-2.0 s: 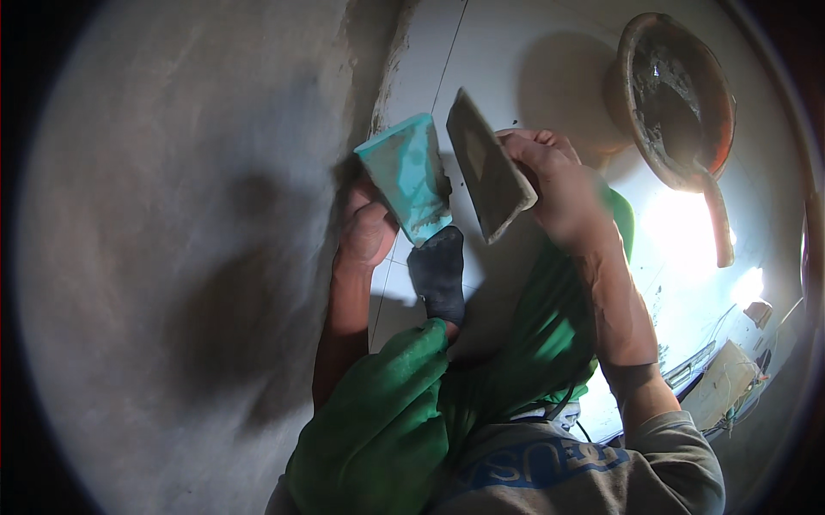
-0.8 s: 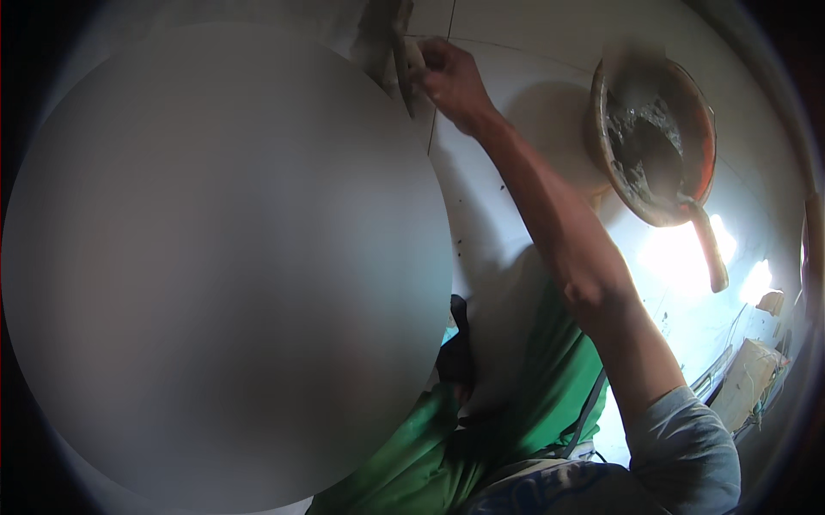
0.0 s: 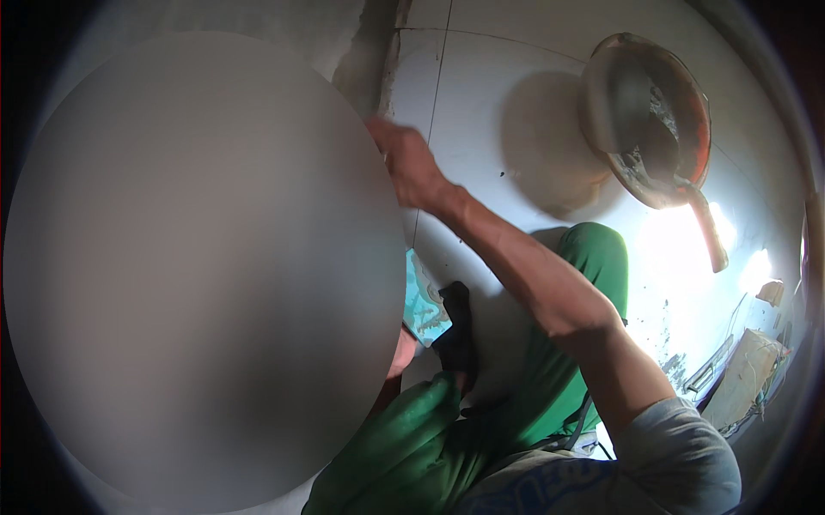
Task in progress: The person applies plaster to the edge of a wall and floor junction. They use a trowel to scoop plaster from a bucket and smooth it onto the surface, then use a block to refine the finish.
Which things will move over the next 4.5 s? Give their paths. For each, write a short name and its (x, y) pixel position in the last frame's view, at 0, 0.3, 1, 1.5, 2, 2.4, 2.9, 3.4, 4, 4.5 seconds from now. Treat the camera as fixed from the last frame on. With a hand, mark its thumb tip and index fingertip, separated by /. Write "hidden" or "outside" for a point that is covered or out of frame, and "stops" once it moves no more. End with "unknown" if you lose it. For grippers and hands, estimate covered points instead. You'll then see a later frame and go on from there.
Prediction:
teal plastic float: (420, 301) (414, 296) (414, 297) (413, 301) (415, 303) (420, 297) (414, 273) (437, 248) (427, 257) (416, 246)
grey rectangular finishing trowel with wooden handle: (410, 76) (410, 87) (400, 50) outside outside (388, 50) (456, 174) (484, 255) (493, 240) (480, 249)
left hand: (401, 309)/(408, 289) (403, 309)/(409, 289) (404, 309)/(413, 287) (398, 306)/(412, 290) (407, 312)/(413, 295) (413, 307)/(420, 287) (405, 281)/(418, 265) (427, 255)/(441, 237) (416, 270)/(426, 242) (406, 271)/(391, 237)
right hand: (377, 159)/(360, 135) (416, 84)/(407, 71) (405, 51)/(406, 40) outside outside (393, 51)/(389, 42) (473, 182)/(459, 150) (505, 260)/(492, 237) (499, 244)/(485, 222) (501, 247)/(479, 225)

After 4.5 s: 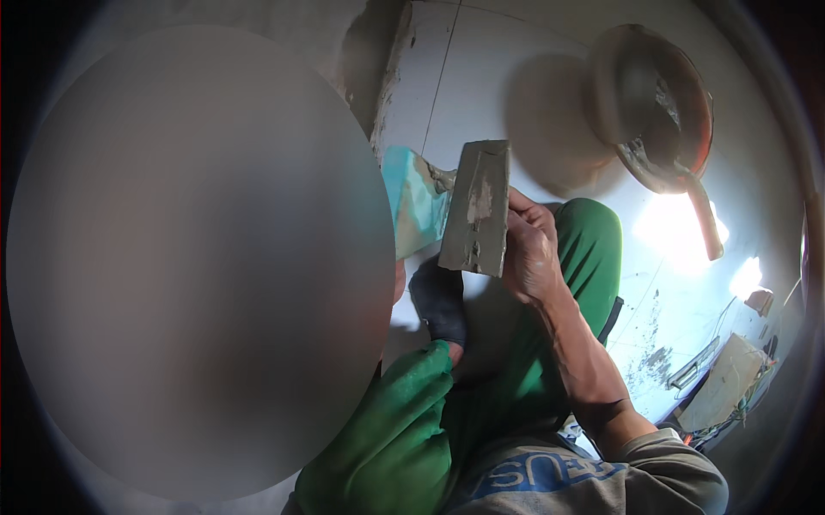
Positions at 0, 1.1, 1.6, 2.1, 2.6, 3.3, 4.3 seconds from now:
teal plastic float: (412, 200) (386, 242) (400, 246) (394, 255) (393, 251) (402, 239) (416, 279)
grey rectangular finishing trowel with wooden handle: (477, 207) (396, 43) outside outside (392, 71) (422, 199) (421, 38)
left hand: (400, 225)/(387, 188) (379, 264)/(379, 243) (387, 257)/(391, 241) (385, 266)/(389, 251) (384, 266)/(385, 250) (371, 221)/(392, 202) (362, 260)/(391, 240)
right hand: (499, 207)/(477, 185) (402, 41)/(396, 22) outside outside (394, 66)/(395, 64) (463, 219)/(442, 185) (431, 40)/(429, 26)

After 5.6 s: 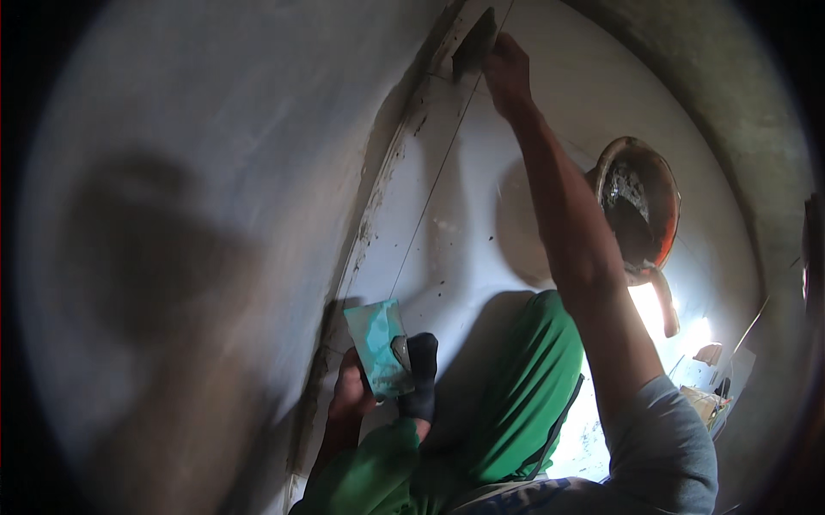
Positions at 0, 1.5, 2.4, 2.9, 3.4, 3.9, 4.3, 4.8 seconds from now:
teal plastic float: (380, 348) (427, 270) (417, 320) (413, 296) (405, 300) (410, 296) (417, 310) (394, 303)
grey rectangular finishing trowel with wooden handle: (474, 44) (519, 308) (458, 48) (482, 27) (454, 19) (468, 2) (452, 47) (440, 61)
left hand: (366, 353)/(386, 343) (417, 299)/(414, 249) (396, 331)/(399, 310) (395, 306)/(404, 288) (389, 311)/(394, 295) (389, 306)/(399, 289) (390, 309)/(402, 291) (379, 313)/(386, 299)
right hand: (480, 51)/(478, 41) (539, 322)/(520, 288) (461, 60)/(455, 52) (499, 8)/(491, 11) (460, 10)/(465, 13) outside/(487, 8) (458, 49)/(461, 39) outside

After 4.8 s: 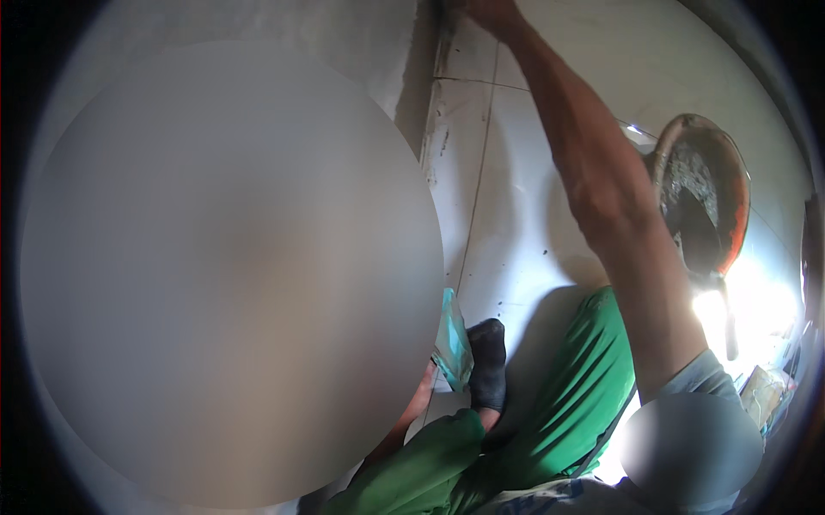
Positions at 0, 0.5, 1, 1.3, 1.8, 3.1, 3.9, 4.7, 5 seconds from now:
teal plastic float: (451, 340) (472, 350) (475, 355) (459, 339) (445, 341) (475, 353) (466, 301) (561, 284) (550, 249)
grey rectangular finishing trowel with wooden handle: (450, 67) (439, 98) (439, 109) (431, 91) (419, 66) (417, 97) (597, 332) (600, 317) (585, 259)
left hand: (437, 351)/(443, 336) (447, 348)/(454, 326) (445, 344)/(453, 326) (440, 348)/(447, 333) (432, 350)/(440, 333) (447, 345)/(454, 328) (446, 314)/(462, 287) (548, 294)/(569, 279) (531, 255)/(554, 239)
right hand: outside (444, 107)/(442, 87) (440, 112)/(443, 103) outside (433, 77)/(431, 55) (435, 110)/(434, 88) (593, 351)/(599, 320) (609, 327)/(620, 307) (598, 277)/(605, 253)

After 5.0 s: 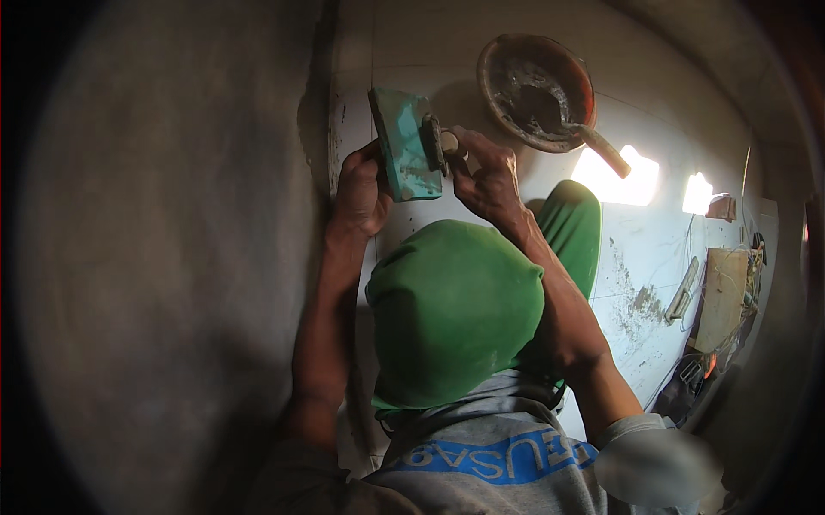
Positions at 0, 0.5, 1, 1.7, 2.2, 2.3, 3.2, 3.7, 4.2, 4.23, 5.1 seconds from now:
teal plastic float: (405, 144) (397, 135) (416, 115) (395, 114) (386, 123) (386, 122) (381, 120) (439, 143) (398, 87) (406, 85) (387, 204)
grey rectangular finishing trowel with wooden handle: (436, 143) (516, 141) (504, 163) (465, 85) (489, 94) (488, 92) (476, 96) (449, 109) (472, 140) (472, 140) (409, 120)
left hand: (391, 151)/(407, 138) (371, 134)/(394, 119) (397, 134)/(407, 102) (382, 138)/(386, 102) (384, 141)/(382, 109) (386, 141)/(382, 110) (367, 154)/(363, 112) (415, 176)/(418, 121) (383, 130)/(377, 76) (389, 128)/(384, 74) (374, 205)/(381, 189)
right hand: (456, 155)/(447, 131) (544, 141)/(511, 119) (542, 167)/(510, 148) (477, 80)/(460, 74) (501, 90)/(504, 79) (496, 92)/(507, 75) (493, 84)/(480, 84) (453, 92)/(454, 111) (490, 134)/(477, 114) (490, 134)/(476, 114) (432, 117)/(403, 109)

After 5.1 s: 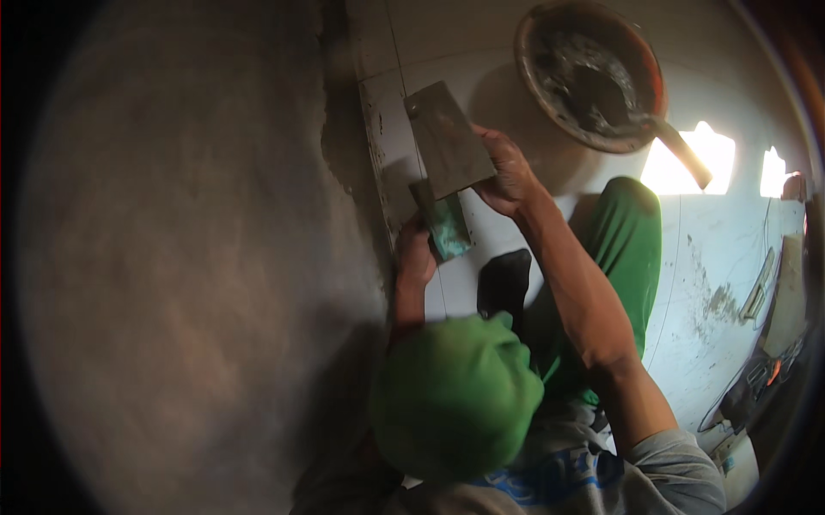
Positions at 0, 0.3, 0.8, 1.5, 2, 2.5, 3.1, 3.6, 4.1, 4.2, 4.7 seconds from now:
teal plastic float: (445, 223) (443, 203) (432, 208) (460, 194) (497, 152) stops
grey rectangular finishing trowel with wooden handle: (449, 139) (435, 96) (488, 121) (561, 36) (615, 117) (493, 190) (400, 237) (397, 223) (400, 230) (388, 212) (382, 210)
orange plaster bucket: (590, 77) (590, 77) (596, 81) (659, 28) (661, 39) stops
cigarette: hidden hidden hidden hidden hidden hidden outside outside (531, 489) (531, 497) hidden
left hand: (433, 222)/(439, 202) (433, 214)/(438, 201) (424, 222)/(428, 210) (444, 200)/(456, 192) (470, 195)/(472, 200) outside outside outside outside outside outside
right hand: (474, 134)/(441, 124) (441, 88)/(428, 80) (494, 99)/(486, 98) (571, 33)/(543, 28) (629, 131)/(608, 113) (514, 177)/(483, 167) (407, 240)/(403, 224) (400, 229)/(400, 221) (406, 232)/(403, 222) (395, 225)/(395, 217) (386, 203)/(385, 184)

